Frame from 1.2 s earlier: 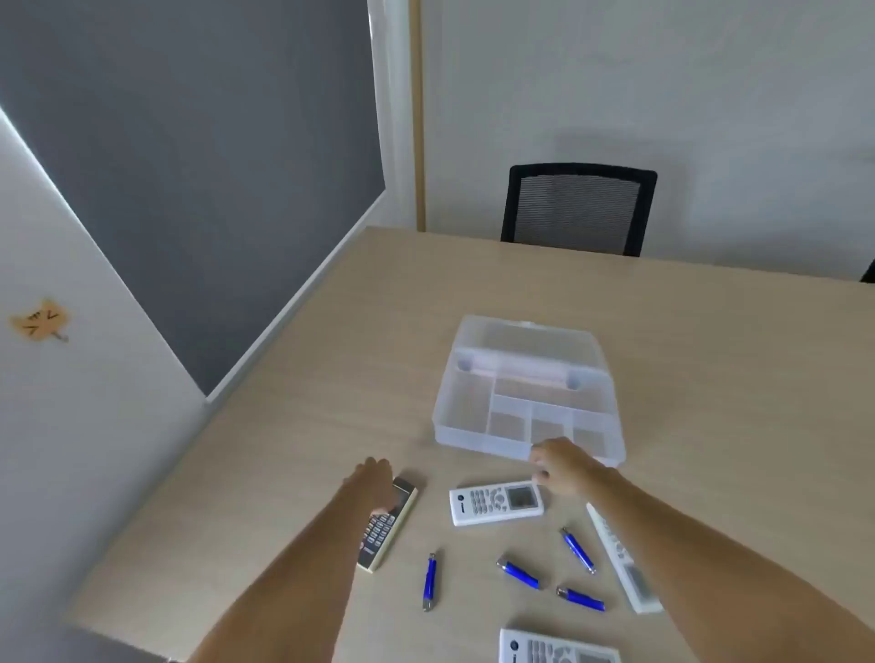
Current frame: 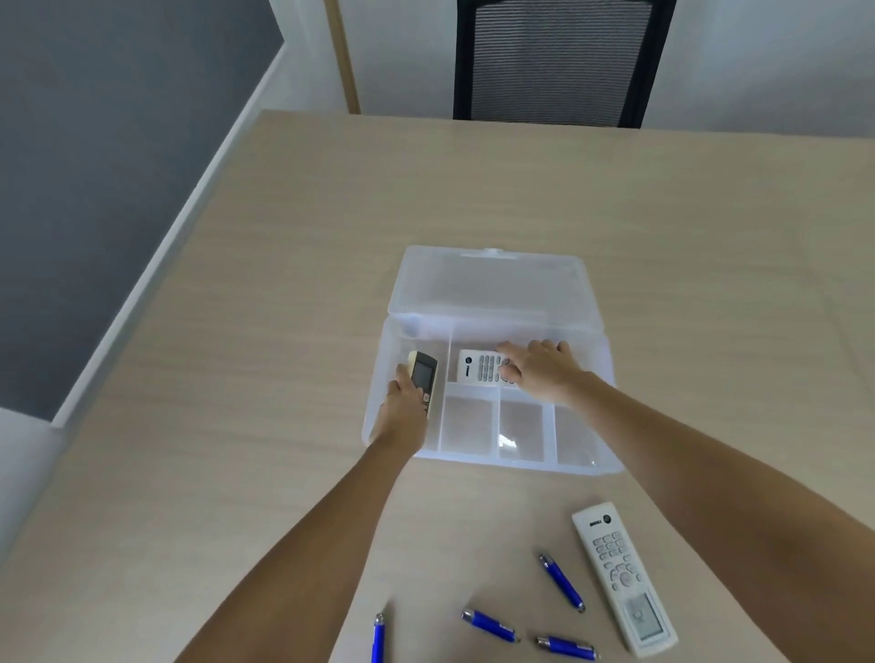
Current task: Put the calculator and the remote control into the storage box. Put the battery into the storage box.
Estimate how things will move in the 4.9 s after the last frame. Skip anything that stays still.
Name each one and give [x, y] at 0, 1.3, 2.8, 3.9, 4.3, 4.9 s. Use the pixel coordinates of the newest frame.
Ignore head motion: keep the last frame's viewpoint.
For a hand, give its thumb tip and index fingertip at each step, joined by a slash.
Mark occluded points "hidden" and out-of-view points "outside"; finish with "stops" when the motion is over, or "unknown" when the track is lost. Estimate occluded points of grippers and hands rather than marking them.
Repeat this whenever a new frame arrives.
dark calculator with cream edge: [421, 383] [427, 405] stops
white remote control: [498, 368] [510, 394] hidden hidden hidden hidden
white remote control: [625, 577] [678, 523] [499, 369] stops
blue battery: [379, 641] [379, 641] [379, 641] [500, 620] [464, 520] [581, 425]
blue battery: [489, 625] [489, 625] [489, 625] [503, 612] [471, 518] [583, 419]
blue battery: [561, 581] [561, 581] [561, 581] [577, 638] [595, 410] hidden
blue battery: [566, 647] [566, 647] [566, 647] [569, 652] [594, 430] hidden
left hand: [414, 393]/[400, 370] outside/[528, 636] [368, 406]/[367, 384] [476, 658]/[468, 615] [466, 530]/[472, 539] [570, 432]/[587, 424]
right hand: [507, 362]/[501, 349] [663, 555]/[658, 523] [507, 355]/[502, 366] [585, 651]/[578, 629] [590, 425]/[601, 437] [595, 399]/[618, 383]

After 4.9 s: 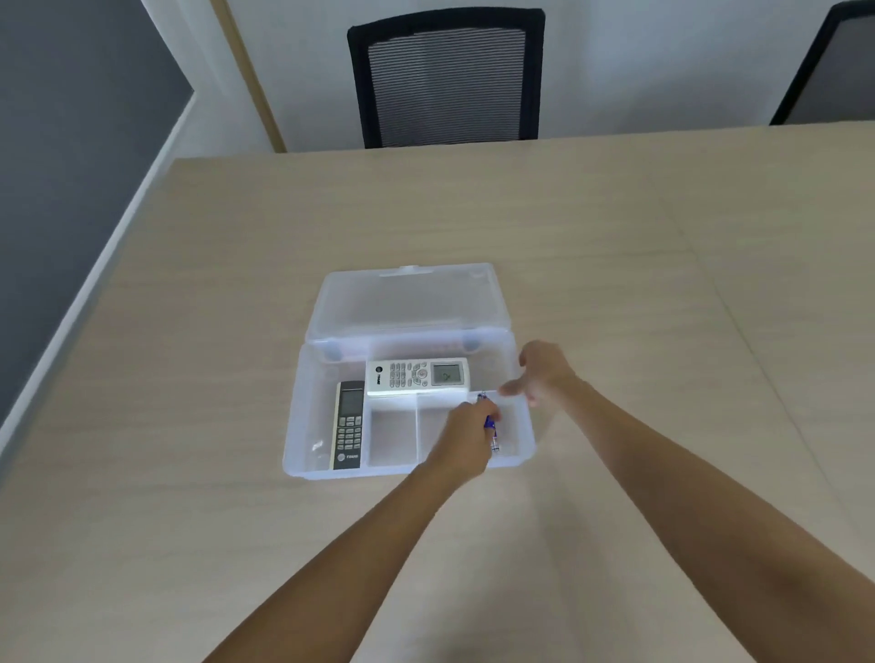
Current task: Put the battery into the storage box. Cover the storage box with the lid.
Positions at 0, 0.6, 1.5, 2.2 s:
translucent storage box lid: [409, 301] [409, 301] [402, 290] [408, 397]
left hand: [478, 429]/[495, 418] [480, 424]/[476, 394] [384, 479]/[289, 412] [353, 468]/[296, 432]
right hand: [500, 394]/[523, 376] [494, 352]/[527, 357] [499, 285]/[497, 292] [468, 472]/[507, 414]

